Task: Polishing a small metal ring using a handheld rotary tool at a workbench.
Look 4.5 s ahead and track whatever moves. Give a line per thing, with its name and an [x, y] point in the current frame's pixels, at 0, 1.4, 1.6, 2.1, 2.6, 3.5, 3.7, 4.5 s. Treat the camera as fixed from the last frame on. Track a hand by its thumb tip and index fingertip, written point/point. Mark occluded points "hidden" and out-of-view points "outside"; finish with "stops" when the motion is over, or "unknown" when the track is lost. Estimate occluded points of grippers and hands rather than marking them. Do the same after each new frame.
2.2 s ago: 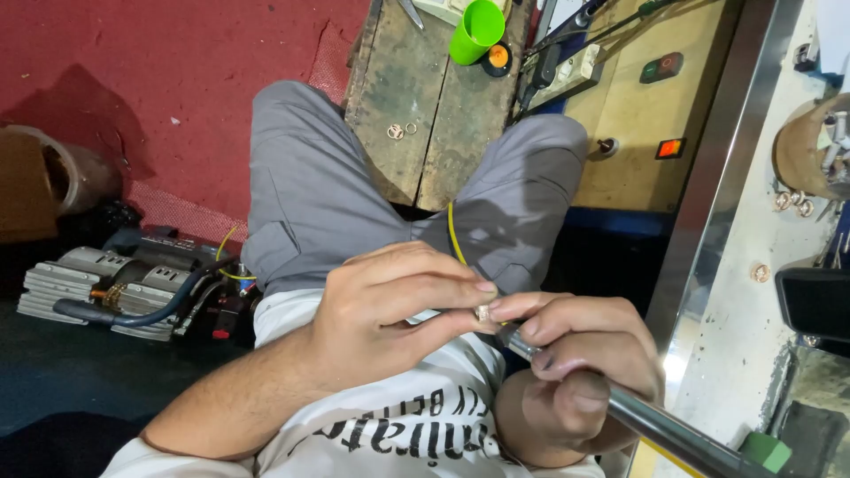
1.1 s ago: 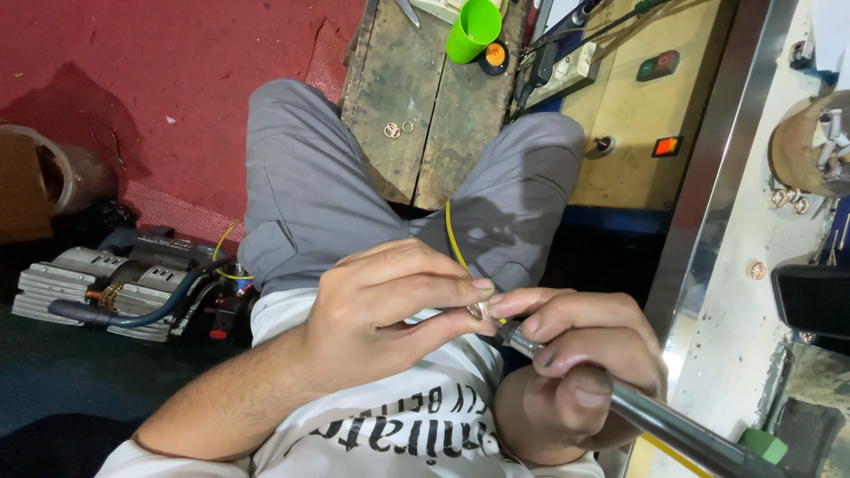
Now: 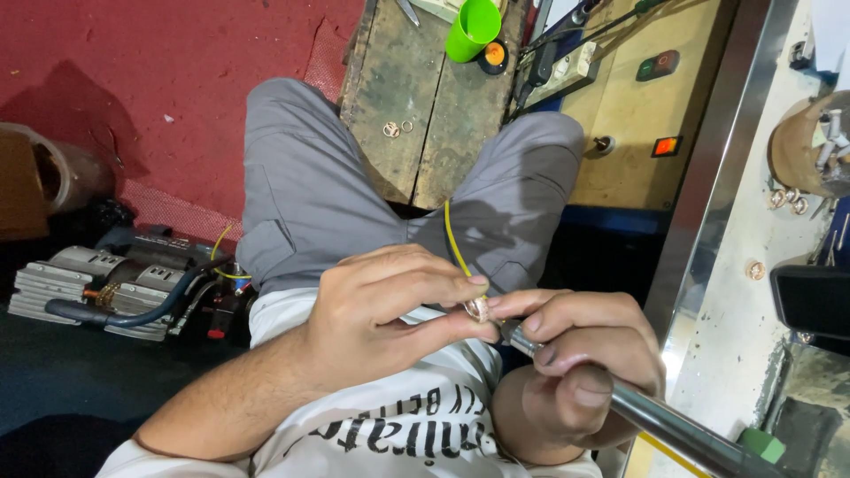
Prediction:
metal rotary tool handpiece: [632, 404] [632, 405] [634, 403] [635, 404] [633, 411] [637, 404] [679, 394] [637, 367]
small gold ring: [475, 308] [485, 312] [485, 312] [486, 314] [485, 315] [478, 304] [450, 263] [400, 244]
left hand: [496, 338]/[478, 295] [485, 318]/[493, 294] [485, 318]/[490, 296] [490, 324]/[491, 298] [490, 326]/[491, 296] [495, 335]/[485, 288] [466, 288]/[464, 239] [423, 267]/[398, 222]
right hand: [599, 377]/[547, 363] [599, 383]/[548, 361] [602, 379]/[550, 358] [603, 381]/[551, 363] [601, 394]/[551, 372] [603, 382]/[551, 362] [681, 404]/[625, 342] [619, 355]/[575, 307]

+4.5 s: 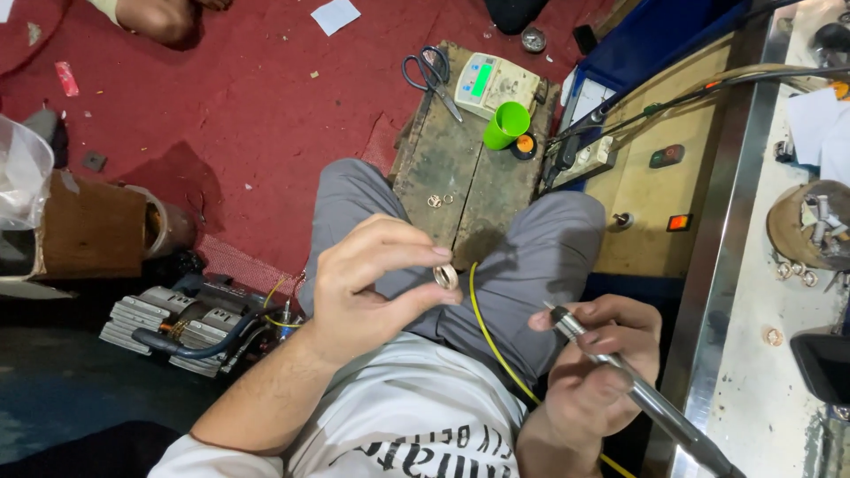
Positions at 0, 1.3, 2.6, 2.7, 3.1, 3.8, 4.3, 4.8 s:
metal rotary tool handpiece: [637, 389] [613, 402] [614, 402] [613, 403] [615, 399] [646, 412] [630, 427] [627, 424]
small gold ring: [445, 276] [484, 323] [490, 324] [489, 321] [491, 319] [494, 325] [497, 336] [497, 334]
left hand: [461, 296]/[444, 259] [488, 332]/[486, 309] [497, 341]/[489, 313] [496, 339]/[487, 310] [500, 339]/[489, 307] [507, 350]/[495, 314] [512, 359]/[493, 328] [514, 361]/[488, 324]
right hand: [619, 373]/[586, 342] [580, 380]/[539, 354] [578, 370]/[538, 357] [570, 371]/[533, 358] [578, 366]/[543, 359] [629, 397]/[585, 371] [606, 405]/[558, 387] [601, 401]/[556, 384]

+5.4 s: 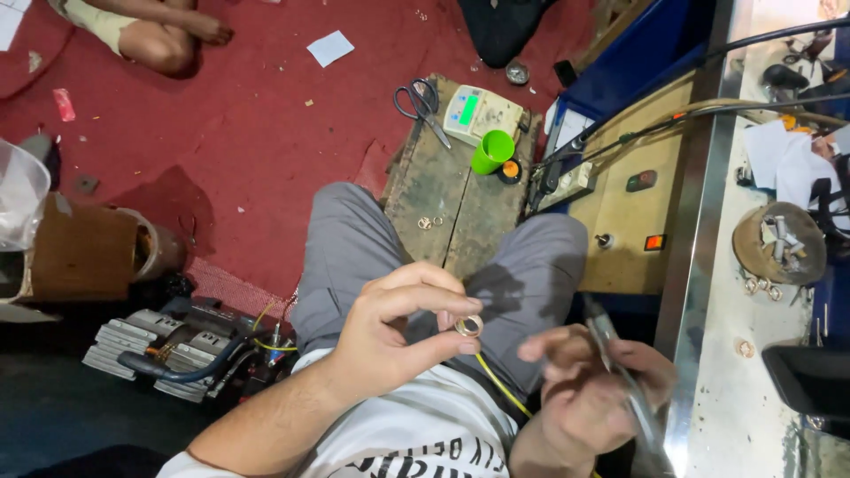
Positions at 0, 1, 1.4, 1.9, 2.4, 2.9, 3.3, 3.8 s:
metal rotary tool handpiece: [628, 389] [562, 396] [568, 386] [620, 414] [605, 427] [598, 424] [598, 426] [705, 423]
small gold ring: [469, 325] [491, 364] [482, 358] [482, 354] [488, 360] [486, 360] [486, 361] [431, 237]
left hand: [480, 346]/[477, 311] [497, 397]/[502, 347] [492, 383]/[492, 342] [496, 380]/[486, 340] [496, 382]/[490, 346] [495, 383]/[489, 347] [494, 387]/[488, 348] [435, 247]/[434, 229]
right hand: [616, 390]/[613, 360] [503, 357]/[547, 365] [531, 361]/[561, 352] [621, 436]/[560, 379] [587, 416]/[536, 397] [575, 406]/[530, 395] [576, 408]/[530, 399] [715, 419]/[652, 373]

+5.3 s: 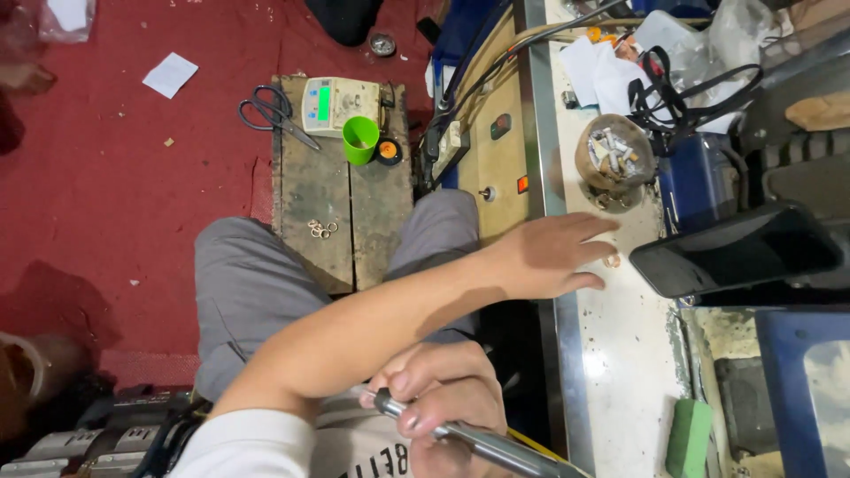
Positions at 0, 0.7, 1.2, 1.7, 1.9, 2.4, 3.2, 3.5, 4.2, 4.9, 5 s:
metal rotary tool handpiece: [475, 439] [496, 447] [471, 453] [442, 458] [430, 459] [466, 388] [524, 391] [506, 413] [477, 430] [461, 431] [458, 430]
small gold ring: hidden hidden [584, 263] [466, 256] [422, 253] [318, 247] [338, 365] [343, 377] [357, 385] [353, 394] [353, 393]
bunch of gold rings: [611, 202] [609, 249] [603, 269] stops
left hand: [602, 286]/[610, 255] [620, 295]/[607, 252] [576, 270]/[597, 245] [590, 275]/[586, 266] [587, 274]/[583, 267] [312, 253]/[325, 248] [350, 378]/[315, 341] [352, 391]/[329, 353] [360, 393]/[357, 370] [355, 395]/[354, 378] [353, 395]/[352, 379]
right hand: [414, 429]/[394, 422] [451, 462]/[412, 432] [423, 461]/[384, 428] [394, 461]/[363, 433] [383, 476]/[354, 434] [408, 349]/[388, 377] [508, 404]/[464, 355] [482, 421]/[445, 382] [450, 436]/[417, 404] [434, 433]/[412, 406] [434, 433]/[412, 407]

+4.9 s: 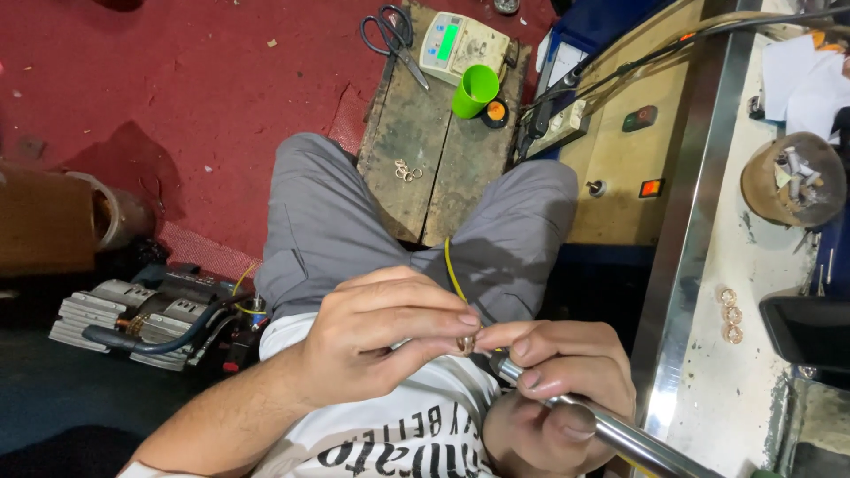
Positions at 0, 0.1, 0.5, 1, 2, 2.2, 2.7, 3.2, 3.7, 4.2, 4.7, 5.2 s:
metal rotary tool handpiece: [604, 425] [602, 424] [600, 423] [600, 420] [593, 413] [593, 408] [587, 404] [584, 401] [586, 399] [588, 400] [587, 405] [586, 407]
small gold ring: [465, 344] [465, 343] [465, 342] [461, 342] [464, 334] [464, 330] [462, 327] [459, 326] [461, 327] [462, 331] stops
left hand: [464, 345]/[471, 328] [463, 345]/[470, 328] [460, 342]/[470, 326] [452, 338]/[464, 329] [444, 326]/[466, 318] [443, 324]/[467, 316] [450, 321]/[464, 310] [448, 320]/[462, 309] [457, 326]/[467, 311] [454, 323]/[468, 316] [458, 328]/[466, 315] [447, 323]/[466, 320]
right hand: [588, 418]/[528, 378] [590, 419]/[529, 379] [578, 415]/[524, 377] [582, 408]/[526, 376] [566, 401]/[517, 368] [566, 392]/[518, 365] [559, 387]/[513, 361] [559, 381]/[511, 356] [562, 379]/[515, 355] [557, 373]/[516, 364] [559, 384]/[514, 371] [560, 384]/[512, 370]

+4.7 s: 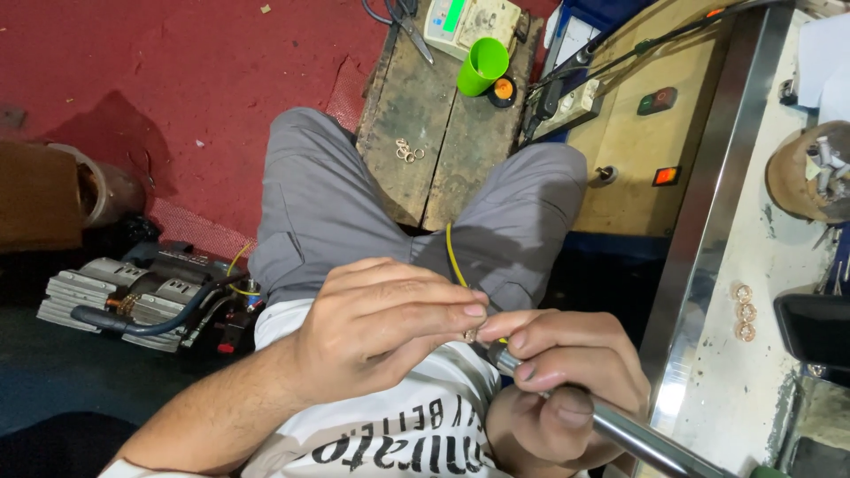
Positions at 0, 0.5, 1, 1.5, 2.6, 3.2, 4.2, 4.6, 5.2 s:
left hand: [466, 327]/[476, 314] [455, 322]/[475, 320] [449, 317]/[475, 322] [443, 312]/[479, 318] [447, 313]/[478, 316] [450, 317]/[474, 318] [456, 322]/[475, 319] [462, 325]/[479, 321] [466, 336]/[479, 314]
right hand: [581, 398]/[526, 374] [582, 398]/[524, 373] [582, 401]/[525, 375] [579, 396]/[525, 368] [584, 386]/[529, 360] [583, 385]/[527, 360] [578, 400]/[523, 374] [580, 392]/[528, 367] [608, 399]/[544, 365]

